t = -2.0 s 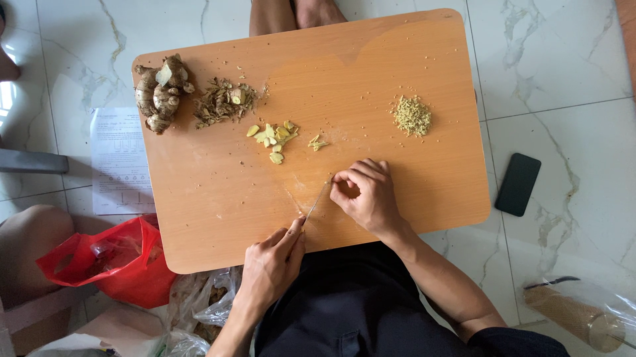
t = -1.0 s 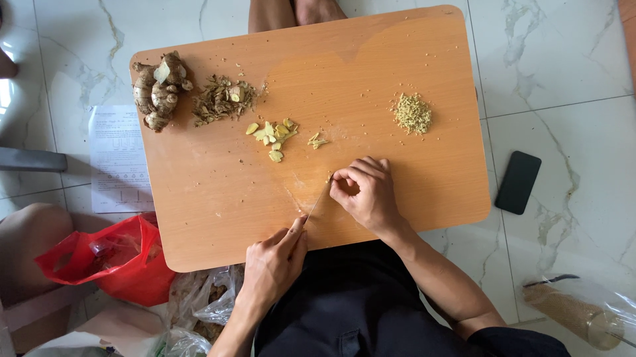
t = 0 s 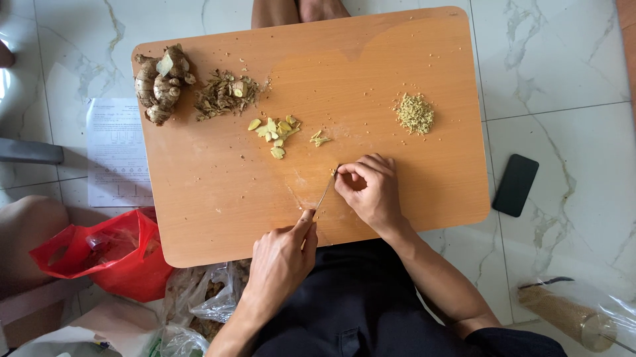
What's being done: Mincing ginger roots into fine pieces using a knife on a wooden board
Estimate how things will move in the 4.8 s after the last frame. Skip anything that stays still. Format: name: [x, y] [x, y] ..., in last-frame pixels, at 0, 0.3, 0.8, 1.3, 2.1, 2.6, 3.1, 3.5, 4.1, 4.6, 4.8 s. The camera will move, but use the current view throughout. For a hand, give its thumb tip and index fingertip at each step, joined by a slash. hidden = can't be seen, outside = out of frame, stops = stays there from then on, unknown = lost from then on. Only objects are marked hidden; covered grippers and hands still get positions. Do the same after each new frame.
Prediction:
small knife with yellow handle: [318, 206] [313, 208] [319, 205] [322, 204] [273, 194] stops
left hand: [310, 227]/[309, 210] [307, 228]/[308, 213] [311, 228]/[312, 211] [305, 224]/[312, 206] [266, 214]/[264, 199] [268, 214]/[266, 199] stops
right hand: [338, 177]/[341, 175] [339, 174]/[342, 171] [340, 175]/[343, 174] [355, 165]/[353, 153] [421, 109]/[417, 106] [341, 167]/[344, 166] [357, 141]/[358, 144] [433, 106]/[432, 104] [328, 141]/[328, 135] [322, 136]/[327, 135] [322, 141]/[323, 138]

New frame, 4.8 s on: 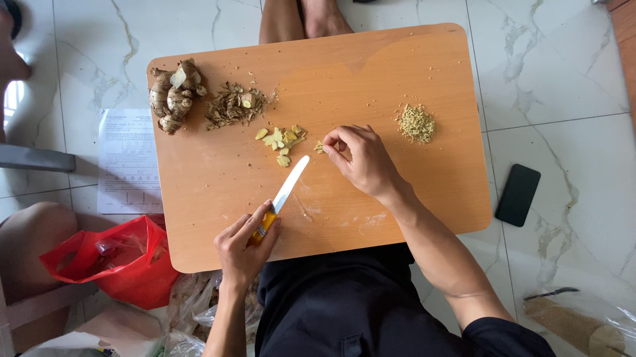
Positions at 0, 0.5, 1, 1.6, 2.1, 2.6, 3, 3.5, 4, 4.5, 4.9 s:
small knife with yellow handle: [281, 198] [314, 210] [301, 203] [300, 204] [300, 203] [316, 200] [325, 205] [327, 204] [328, 204] [330, 199] [326, 207]
thin ginger strip: [323, 145] [342, 179] [333, 156] [322, 147] [322, 147] [339, 183] [343, 180] stops
left hand: [276, 219]/[271, 203] [305, 233]/[306, 212] [297, 229]/[293, 210] [296, 231]/[292, 210] [296, 231]/[292, 209] [307, 225]/[303, 206] [317, 230]/[316, 213] [319, 227]/[319, 213] [320, 229]/[320, 212] [321, 222]/[321, 205] [318, 230]/[318, 214]
right hand: [325, 149]/[326, 147] [345, 183]/[348, 179] [334, 157]/[338, 157] [323, 152]/[327, 150] [325, 148]/[321, 145] [340, 185]/[345, 181] [344, 184]/[347, 181] stops

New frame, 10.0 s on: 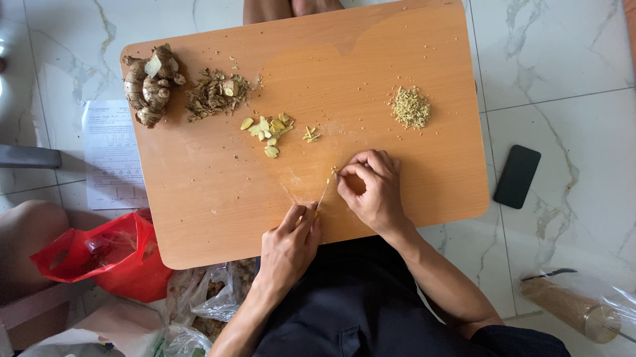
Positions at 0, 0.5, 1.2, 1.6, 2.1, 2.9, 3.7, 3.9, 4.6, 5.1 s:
small knife with yellow handle: [321, 198] [324, 197] [339, 194] [325, 200] [275, 195] [269, 189] [277, 191] [307, 196] [320, 199] [320, 202]
thin ginger strip: hidden hidden hidden hidden hidden hidden [317, 142] [331, 174] [339, 173] [340, 174]
left hand: [315, 218]/[318, 203] [317, 218]/[321, 204] [316, 218]/[328, 209] [307, 212]/[308, 212] [277, 213]/[273, 199] [268, 211]/[264, 199] [277, 213]/[271, 193] [300, 216]/[301, 197] [311, 220]/[314, 203] [312, 225]/[314, 205]
right hand: [337, 176]/[343, 178] [339, 177]/[342, 178] [346, 195]/[352, 158] [401, 128]/[398, 119] [357, 142]/[359, 140] [380, 109]/[384, 99] [320, 147]/[321, 145] [336, 177]/[342, 178] stops

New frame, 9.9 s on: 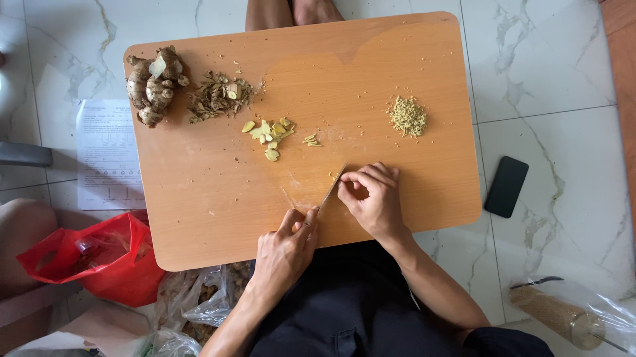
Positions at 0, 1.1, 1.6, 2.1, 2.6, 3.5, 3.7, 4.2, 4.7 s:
small knife with yellow handle: [322, 203] [320, 205] [318, 209] [317, 209] [321, 208] [313, 198] [269, 189] stops
left hand: [313, 225]/[313, 206] [312, 228]/[314, 206] [310, 231]/[312, 210] [310, 230]/[311, 212] [312, 230]/[313, 211] [306, 229]/[305, 208] [269, 215]/[270, 203] [265, 214]/[259, 197] [265, 213]/[261, 197]
right hand: [340, 185]/[342, 183] [338, 184]/[340, 183] [339, 184]/[341, 184] [341, 186]/[343, 186] [342, 185]/[344, 187] [377, 162]/[387, 158] [425, 127]/[419, 106] [422, 113]/[414, 105] [316, 196]/[323, 173]

